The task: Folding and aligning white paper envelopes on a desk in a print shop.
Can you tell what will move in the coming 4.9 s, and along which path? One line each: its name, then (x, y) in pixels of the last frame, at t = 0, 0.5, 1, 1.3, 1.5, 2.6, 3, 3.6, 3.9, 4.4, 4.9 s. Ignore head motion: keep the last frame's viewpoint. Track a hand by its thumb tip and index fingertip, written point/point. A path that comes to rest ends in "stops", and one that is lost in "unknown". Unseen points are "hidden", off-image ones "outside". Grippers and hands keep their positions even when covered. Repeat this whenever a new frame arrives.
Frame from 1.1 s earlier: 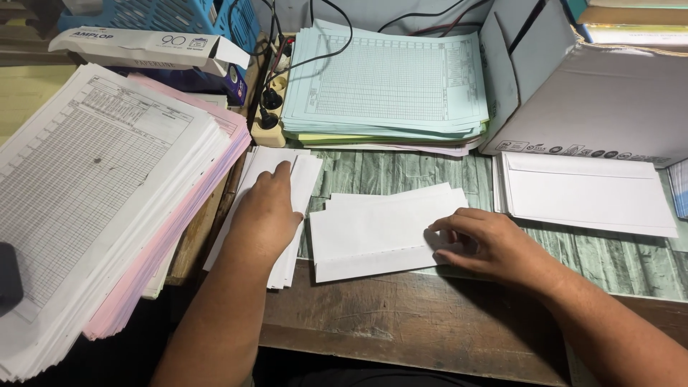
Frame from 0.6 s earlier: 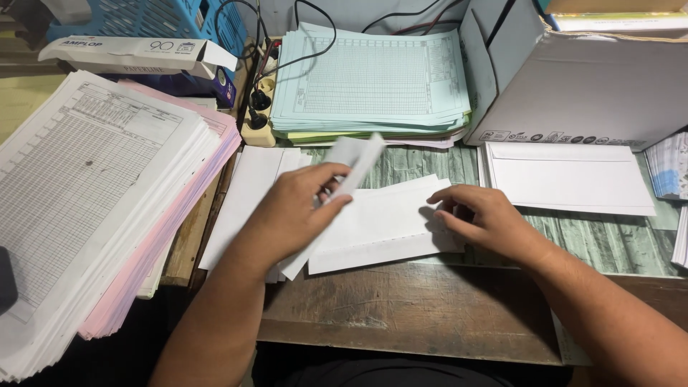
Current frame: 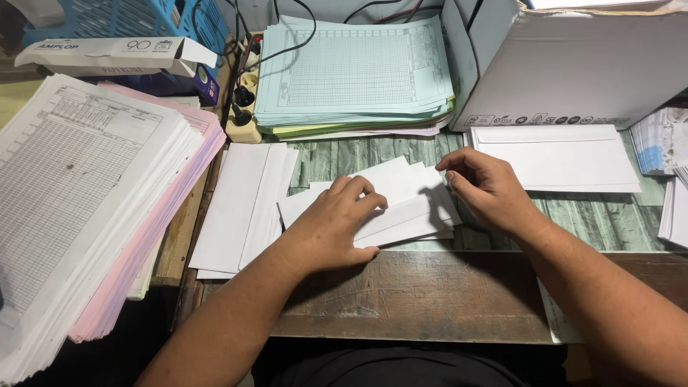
white paper envelope: (357, 204) (356, 202) (364, 186) (365, 184) (367, 184) (361, 189) stops
left hand: (372, 258)/(382, 205) (371, 239)/(388, 214) (389, 248)/(395, 223) (386, 235)/(387, 225) (385, 230)/(383, 222) (384, 225)/(380, 218) (385, 232)/(375, 218) (389, 243)/(375, 218) (385, 237)/(373, 217) (386, 235)/(376, 217) (381, 239)/(376, 215)
right hand: (450, 170)/(438, 165) (433, 189)/(426, 177) (430, 185)/(428, 164) (425, 191)/(418, 176) (426, 192)/(416, 179) (445, 214)/(438, 200) (456, 223)/(442, 197) (460, 218)/(452, 201) (455, 213)/(459, 201) (450, 229)/(447, 202) (447, 241)/(437, 204)

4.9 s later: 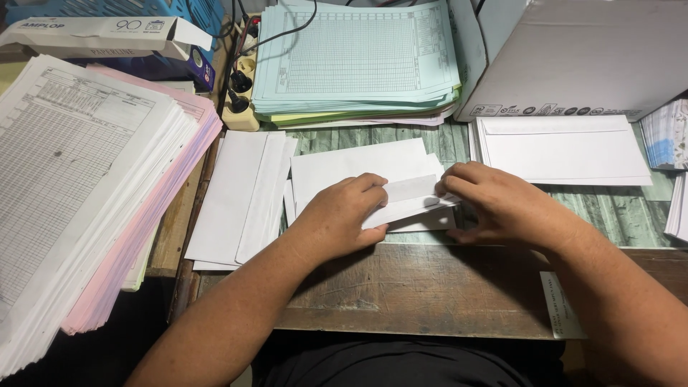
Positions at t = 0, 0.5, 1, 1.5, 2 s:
white paper envelope: (235, 198) (235, 198) (235, 198) (231, 203) (346, 192)
left hand: (382, 232)/(377, 207) (387, 229)/(381, 208) (320, 175)/(319, 144) (270, 194)/(247, 162) (367, 211)/(386, 182)
right hand: (450, 235)/(440, 196) (444, 233)/(437, 197) (427, 222)/(407, 200) (425, 216)/(413, 208) (439, 202)/(424, 177)

